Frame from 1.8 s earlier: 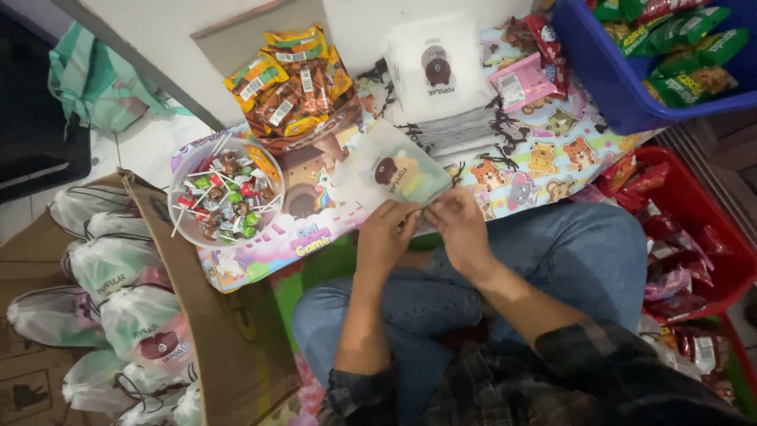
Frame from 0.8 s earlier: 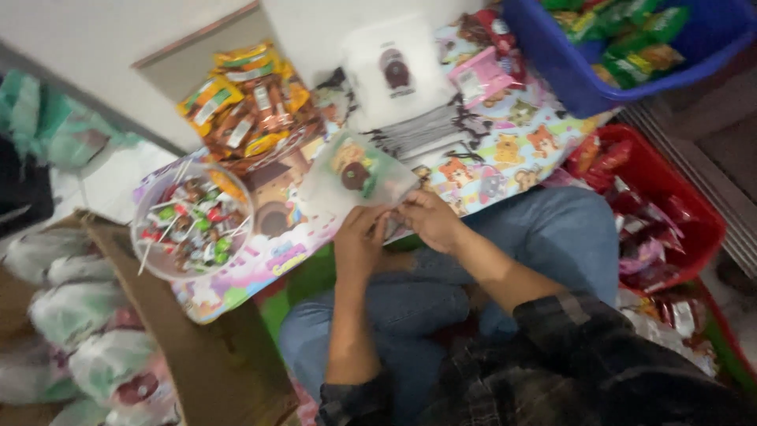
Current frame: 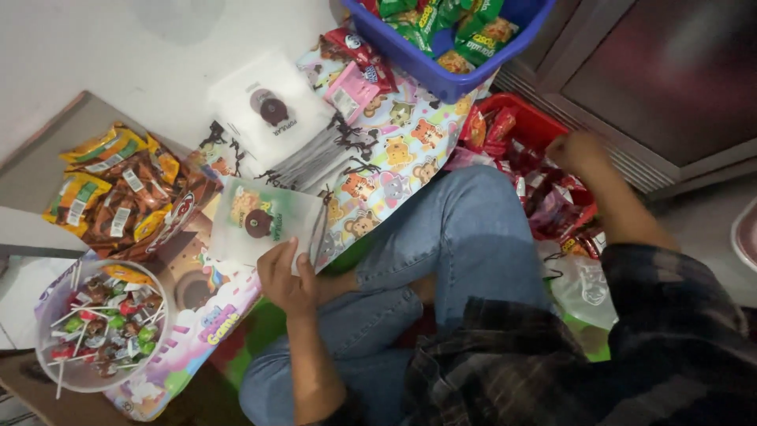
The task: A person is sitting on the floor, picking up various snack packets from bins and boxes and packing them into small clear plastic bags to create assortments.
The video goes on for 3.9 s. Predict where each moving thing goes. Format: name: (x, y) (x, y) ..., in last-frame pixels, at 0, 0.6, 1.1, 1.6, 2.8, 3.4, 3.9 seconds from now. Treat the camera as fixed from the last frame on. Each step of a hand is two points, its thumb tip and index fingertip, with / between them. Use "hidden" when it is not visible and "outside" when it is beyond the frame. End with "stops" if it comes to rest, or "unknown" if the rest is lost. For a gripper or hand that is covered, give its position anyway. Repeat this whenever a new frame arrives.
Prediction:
red snack packet: hidden hidden (390, 182) (344, 212) (349, 250) (332, 234) (284, 227)
left hand: (302, 253)/(295, 239) (322, 245)/(326, 232) (383, 223)/(370, 213) (326, 240)/(329, 242) (334, 268)/(308, 247) (302, 257)/(297, 248) (299, 258)/(293, 251)
right hand: (552, 157)/(552, 156) (541, 139)/(546, 135) (415, 187)/(419, 181) (378, 202)/(378, 199) (374, 249)/(369, 237) (351, 232)/(348, 221) (303, 229)/(306, 222)

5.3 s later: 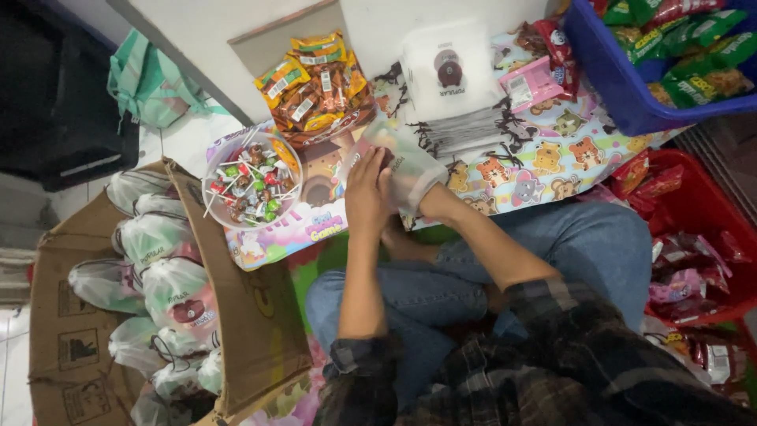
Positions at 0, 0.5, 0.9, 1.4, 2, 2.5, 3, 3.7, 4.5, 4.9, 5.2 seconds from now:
translucent drawstring bag with bear print: (397, 166) (400, 167) (400, 167) (390, 173) (385, 177) (383, 179) (381, 180) (381, 169) (388, 173) stops
orange snack packet: hidden hidden hidden hidden hidden hidden (373, 97) (402, 207) (455, 232) (434, 197) (424, 184)
left hand: (386, 168)/(382, 149) (391, 166)/(385, 156) (378, 184)/(379, 165) (362, 192)/(368, 209) (374, 185)/(374, 173) (360, 189)/(355, 172) (348, 194)/(347, 178) (376, 197)/(374, 196) (405, 207)/(393, 178) (425, 218)/(405, 180) (422, 215)/(413, 186)
right hand: (489, 226)/(484, 218) (494, 233)/(488, 228) (482, 240)/(477, 237) (402, 215)/(400, 216) (413, 238)/(397, 233) (373, 96)/(378, 98) (393, 107)/(391, 108) (420, 211)/(426, 211) (477, 237)/(481, 237) (448, 212)/(452, 215) (437, 202)/(440, 206)

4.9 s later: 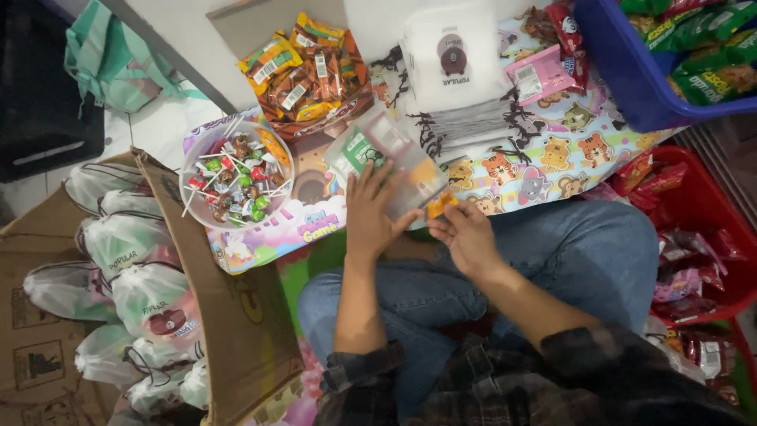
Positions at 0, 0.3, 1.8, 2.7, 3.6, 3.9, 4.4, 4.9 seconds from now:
translucent drawstring bag with bear print: (389, 162) (390, 161) (383, 157) (382, 163) (368, 179) (370, 165) (361, 175) (377, 167)
orange snack packet: (433, 189) (422, 175) (396, 149) (383, 136) hidden hidden hidden hidden
left hand: (425, 212)/(405, 171) (421, 208)/(413, 179) (418, 205)/(429, 179) (430, 208)/(439, 183) (349, 187)/(346, 162) (306, 196)/(305, 174) (309, 195)/(304, 179) (312, 198)/(306, 187)
right hand: (447, 206)/(451, 209) (435, 195)/(439, 199) (418, 202)/(410, 174) (409, 194)/(410, 182) (408, 223)/(411, 220) (292, 199)/(294, 199) (263, 186)/(275, 194) (298, 197)/(306, 188)

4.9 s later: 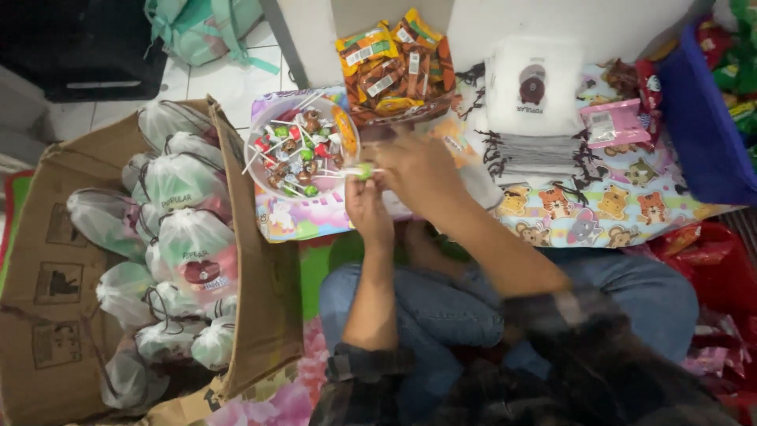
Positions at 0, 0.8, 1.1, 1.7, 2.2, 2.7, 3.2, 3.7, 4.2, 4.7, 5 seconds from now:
green lollipop: (364, 172) (461, 207) (466, 208) (486, 216) (486, 211) hidden hidden hidden hidden hidden hidden
left hand: (373, 180)/(369, 168) (455, 194)/(452, 186) (454, 198)/(454, 187) (466, 221)/(477, 172) (471, 214)/(484, 175) (476, 215)/(494, 184) (475, 216)/(497, 188) (461, 205)/(471, 171) (457, 190)/(466, 175) (470, 200)/(469, 191) (429, 216)/(421, 200)
right hand: (372, 172)/(382, 166) (479, 216)/(479, 218) (485, 227)/(485, 221) (500, 236)/(497, 230) (503, 228)/(500, 224) (468, 208)/(460, 205) (468, 210)/(463, 205) (465, 207)/(463, 200) (508, 219)/(525, 206) (524, 203)/(519, 200) (523, 207)/(520, 198)

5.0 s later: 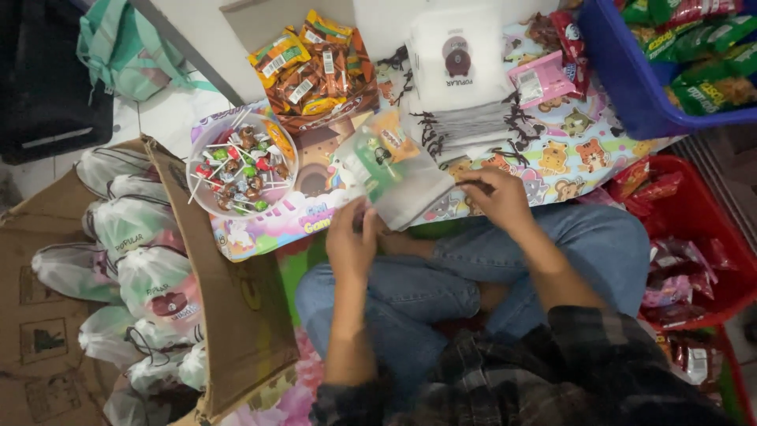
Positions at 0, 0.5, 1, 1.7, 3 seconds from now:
translucent drawstring bag with bear print: (394, 169) (392, 170) (391, 171) (385, 167) (378, 151)
left hand: (374, 213)/(364, 198) (397, 235)/(387, 222) (372, 236)/(379, 239) (332, 257)/(334, 258) (388, 172)/(364, 142)
right hand: (464, 185)/(459, 177) (453, 187)/(449, 177) (467, 182)/(464, 173) (490, 174)/(488, 169) (411, 134)/(389, 120)

